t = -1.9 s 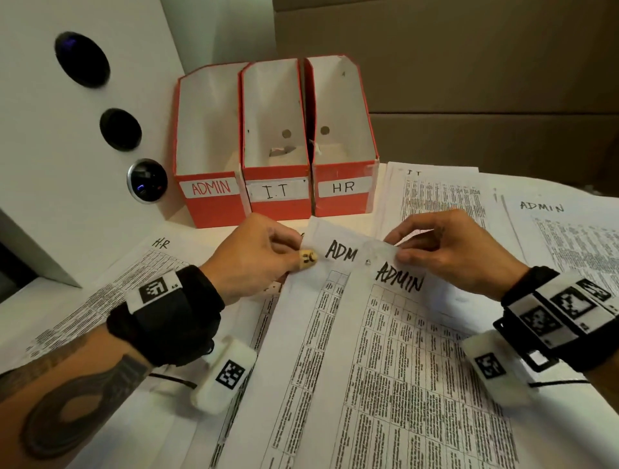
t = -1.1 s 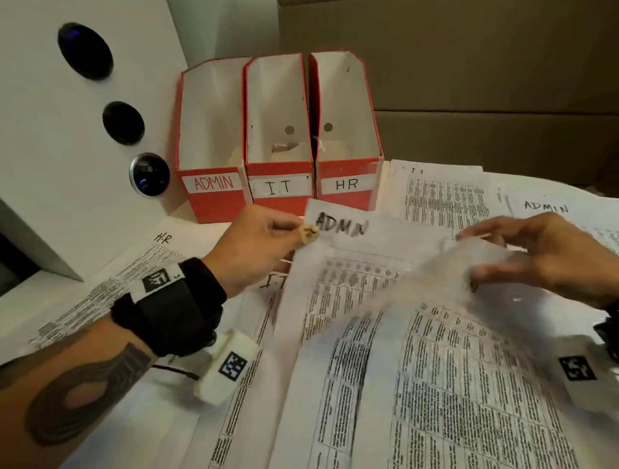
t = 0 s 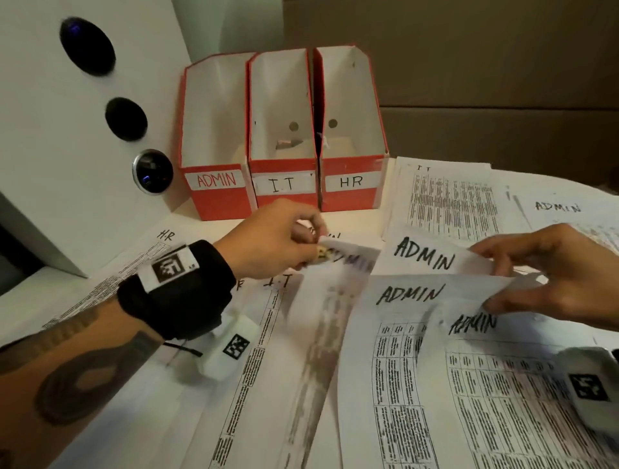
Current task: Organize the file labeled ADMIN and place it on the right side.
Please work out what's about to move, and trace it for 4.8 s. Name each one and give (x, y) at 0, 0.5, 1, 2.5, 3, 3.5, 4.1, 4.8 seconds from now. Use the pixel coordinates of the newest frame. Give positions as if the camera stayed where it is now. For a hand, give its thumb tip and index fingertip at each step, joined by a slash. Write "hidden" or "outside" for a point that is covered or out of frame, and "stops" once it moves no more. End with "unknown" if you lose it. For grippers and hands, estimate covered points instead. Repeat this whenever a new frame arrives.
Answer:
stack of printed sheets marked ADMIN: (445, 372) hidden hidden hidden hidden hidden (427, 352) (421, 346)

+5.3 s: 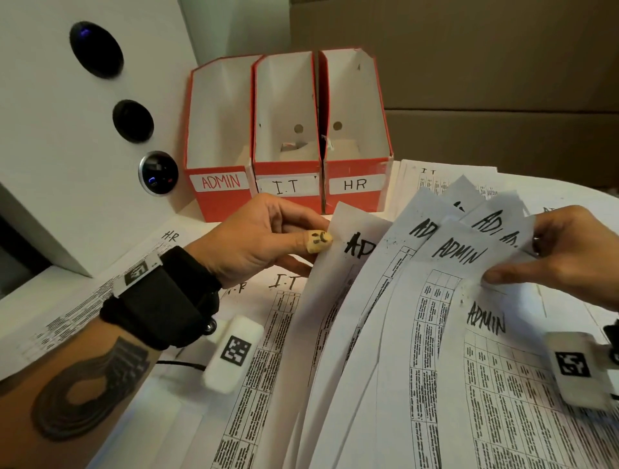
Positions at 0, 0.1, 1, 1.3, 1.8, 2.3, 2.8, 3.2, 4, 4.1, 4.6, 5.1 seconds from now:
stack of printed sheets marked ADMIN: (426, 353) (420, 353) (397, 370) (396, 370) (398, 370) (392, 362) (434, 372) (405, 360) (393, 335) (361, 285) (335, 95) (351, 100)
left hand: (322, 241)/(340, 235) (324, 243)/(335, 232) (337, 243)/(341, 230) (342, 242)/(346, 230) (343, 251)/(340, 234) (315, 220)/(321, 208) (396, 307)/(415, 282) (337, 323)/(355, 292) (338, 288)/(343, 257) (297, 243)/(298, 212) (250, 49)/(242, 87) (271, 127)/(262, 97)
right hand: (491, 282)/(481, 250) (485, 283)/(480, 245) (431, 299)/(427, 300) (426, 299)/(425, 298) (429, 300)/(427, 300) (436, 291)/(440, 286) (465, 300)/(467, 285) (481, 295)/(472, 251) (436, 218)/(463, 183) (446, 203)/(496, 171) (449, 80)/(461, 46) (424, 137)/(443, 98)

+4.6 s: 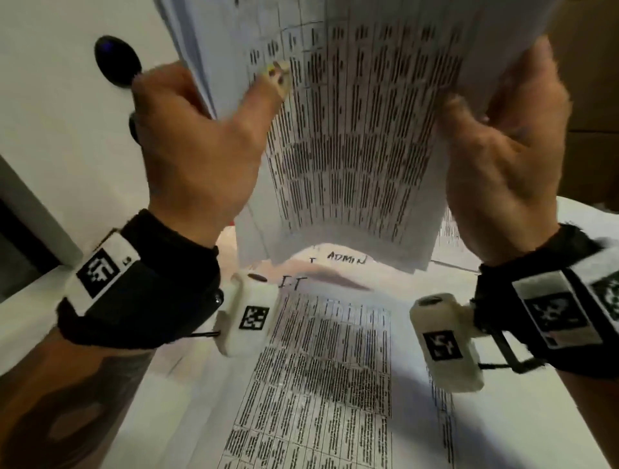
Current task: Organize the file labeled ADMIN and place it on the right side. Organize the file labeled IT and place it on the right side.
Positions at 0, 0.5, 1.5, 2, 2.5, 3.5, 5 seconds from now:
stack of printed sheets marked ADMIN: (348, 111) (362, 115) (351, 170) (352, 170) (392, 183) (536, 230) (536, 230)
stack of printed sheets marked I.T: (319, 377) (319, 377) (319, 377) (319, 377) (319, 377) (319, 377) (387, 372)
left hand: (278, 70)/(271, 103) (290, 137)/(282, 110) (315, 197)/(253, 148) (310, 185)/(298, 156) unknown
right hand: (448, 101)/(458, 72) (425, 150)/(442, 116) (403, 201)/(414, 175) (415, 181)/(435, 154) unknown

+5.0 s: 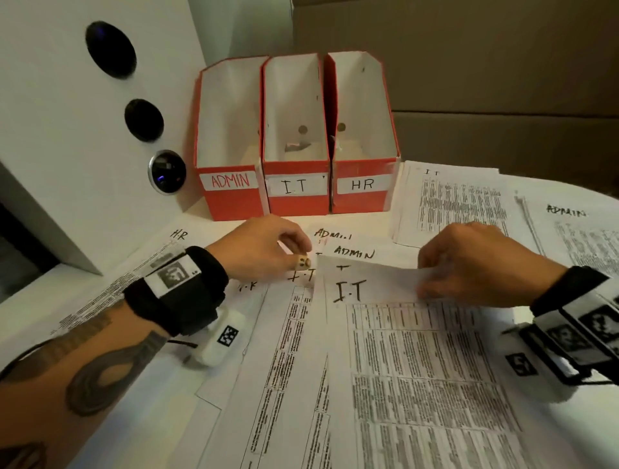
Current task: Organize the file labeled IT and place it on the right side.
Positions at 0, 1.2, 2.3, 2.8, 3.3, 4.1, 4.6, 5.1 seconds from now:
stack of printed sheets marked I.T: (401, 372) (394, 360) (400, 346) stops
left hand: (306, 265)/(313, 251) (324, 284)/(328, 267) (333, 306)/(329, 281) (339, 316)/(327, 283) (341, 311)/(330, 283) (329, 320)/(330, 287) (333, 314)/(329, 282) (329, 318)/(333, 288)
right hand: (409, 290)/(427, 286) (397, 265)/(397, 242) (406, 213)/(411, 218) (383, 239)/(385, 259) (392, 239)/(404, 240) (377, 218)/(386, 236) (383, 224)/(390, 217) (375, 237)/(377, 245)

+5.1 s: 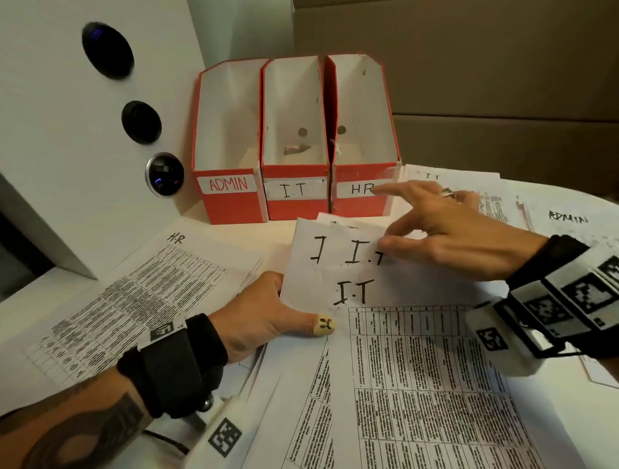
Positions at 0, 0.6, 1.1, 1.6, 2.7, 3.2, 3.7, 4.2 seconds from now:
stack of printed sheets marked I.T: (401, 358) (402, 352) (407, 355) (412, 358) (416, 352) (415, 353) (417, 354) (424, 367)
left hand: (327, 327)/(331, 295) (325, 316)/(327, 286) (330, 310)/(334, 279) (329, 316)/(335, 287) (332, 326)/(336, 289) (334, 333)/(344, 296) (331, 330)/(339, 297) (338, 304)/(348, 296)
right hand: (375, 244)/(377, 251) (383, 243)/(375, 249) (392, 236)/(406, 230) (388, 235)/(392, 227) (392, 213)/(397, 208) (384, 196)/(390, 219) (398, 262)/(398, 255) (457, 321)/(408, 233)

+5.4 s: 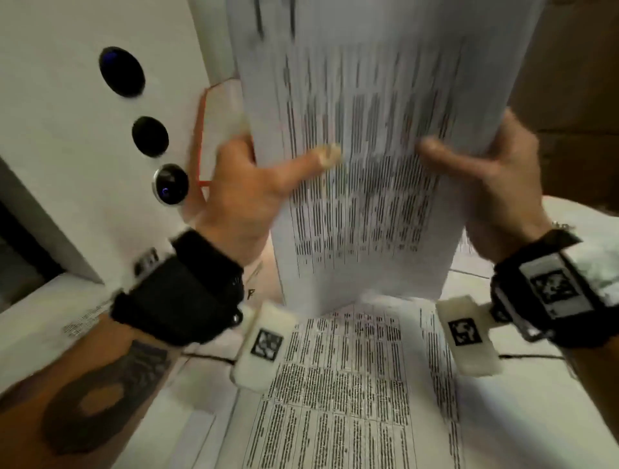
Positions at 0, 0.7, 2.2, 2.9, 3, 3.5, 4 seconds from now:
stack of printed sheets marked I.T: (368, 150) (367, 135) (445, 218) stops
pair of printed sheets marked IT: (334, 392) (334, 392) (333, 382) (393, 384) (401, 384) (412, 384) (420, 374)
left hand: (332, 147)/(313, 124) (340, 168)/(309, 165) (291, 271)/(289, 264) (304, 268)/(299, 251) (323, 283)/(316, 259) (352, 316)/(342, 258) (334, 304)/(343, 265)
right hand: (419, 136)/(441, 104) (415, 176)/(427, 144) (324, 331)/(324, 271) (436, 315)/(422, 315) (442, 312)/(432, 318) (397, 308)/(390, 287) (450, 307)/(445, 282)

